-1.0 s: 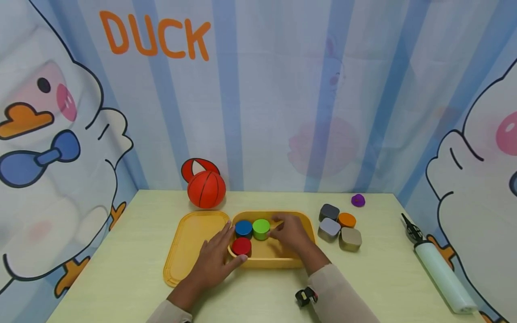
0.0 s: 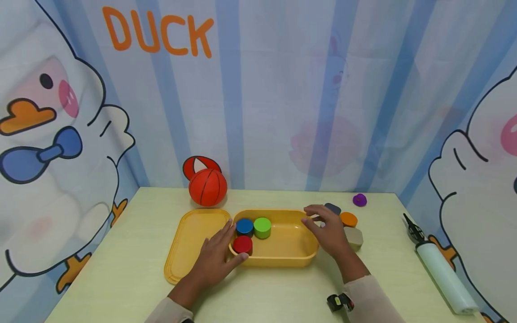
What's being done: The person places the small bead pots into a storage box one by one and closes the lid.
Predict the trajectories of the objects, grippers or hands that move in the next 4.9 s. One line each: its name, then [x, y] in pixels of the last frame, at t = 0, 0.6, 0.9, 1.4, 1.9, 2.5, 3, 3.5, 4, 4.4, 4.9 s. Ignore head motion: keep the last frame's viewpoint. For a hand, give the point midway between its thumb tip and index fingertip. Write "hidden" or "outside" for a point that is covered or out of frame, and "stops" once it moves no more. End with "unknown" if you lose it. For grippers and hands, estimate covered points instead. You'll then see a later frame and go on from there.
orange round bead pot: [349, 220] [349, 220] [349, 220] [347, 219] [346, 218] [346, 218] [346, 218] [348, 215] [348, 211] [337, 209] [316, 211]
right hand: [299, 211] [321, 210] [334, 211] [340, 213] [340, 215] [338, 214] [340, 214] [342, 211] [341, 207] [332, 207] [314, 209]

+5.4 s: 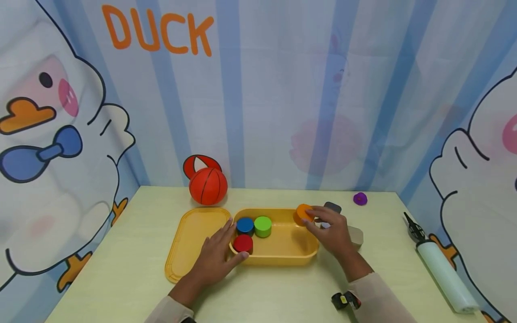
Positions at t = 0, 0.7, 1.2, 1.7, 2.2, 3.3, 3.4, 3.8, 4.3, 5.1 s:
orange round bead pot: [304, 214] [284, 223] [277, 231] [270, 238] [267, 242] [268, 244] [268, 244] [267, 244] [262, 244] [262, 244]
right hand: [301, 212] [284, 219] [276, 227] [270, 231] [267, 235] stops

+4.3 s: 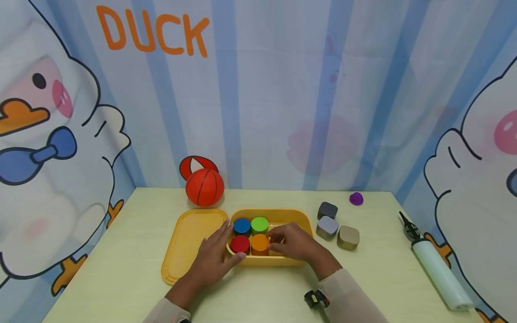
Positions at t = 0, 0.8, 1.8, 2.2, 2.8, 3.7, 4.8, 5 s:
right hand: [265, 236] [266, 237] [281, 218] [298, 214] [320, 220] [335, 228] [338, 228] [340, 227]

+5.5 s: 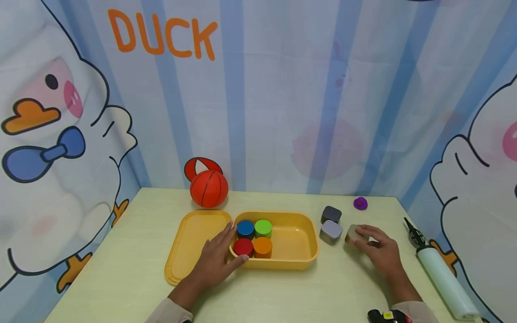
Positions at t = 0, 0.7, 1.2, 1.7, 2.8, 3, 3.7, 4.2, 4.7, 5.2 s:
gold square bead pot: [356, 236] [349, 226] [332, 218] [314, 219] [293, 221] [290, 222] [283, 226] stops
right hand: [347, 228] [339, 221] [328, 216] [312, 216] [290, 216] [289, 217] [281, 221] stops

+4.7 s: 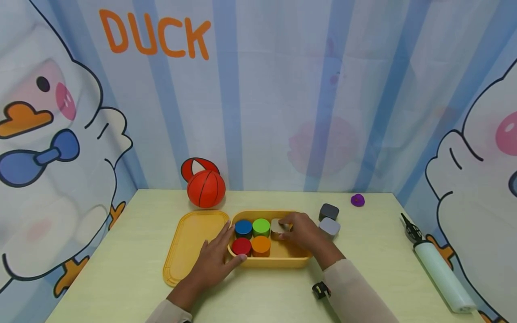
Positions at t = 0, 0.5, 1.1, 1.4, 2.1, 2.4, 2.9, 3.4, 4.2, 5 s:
right hand: [277, 223] [277, 223] [277, 224] [278, 223] [280, 226] [282, 215] [304, 206] [316, 213] [324, 219] [322, 223]

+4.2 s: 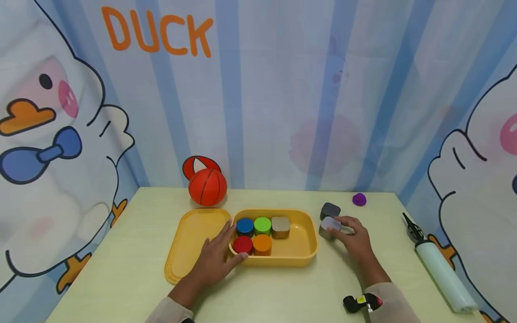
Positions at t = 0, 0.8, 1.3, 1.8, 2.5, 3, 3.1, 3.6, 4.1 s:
silver square bead pot: [330, 228] [329, 228] [328, 227] [326, 222] [311, 219] [299, 225] [297, 227] [292, 233] [288, 235]
right hand: [325, 218] [323, 222] [323, 221] [323, 217] [311, 216] [299, 221] [297, 223] [291, 227] [288, 232]

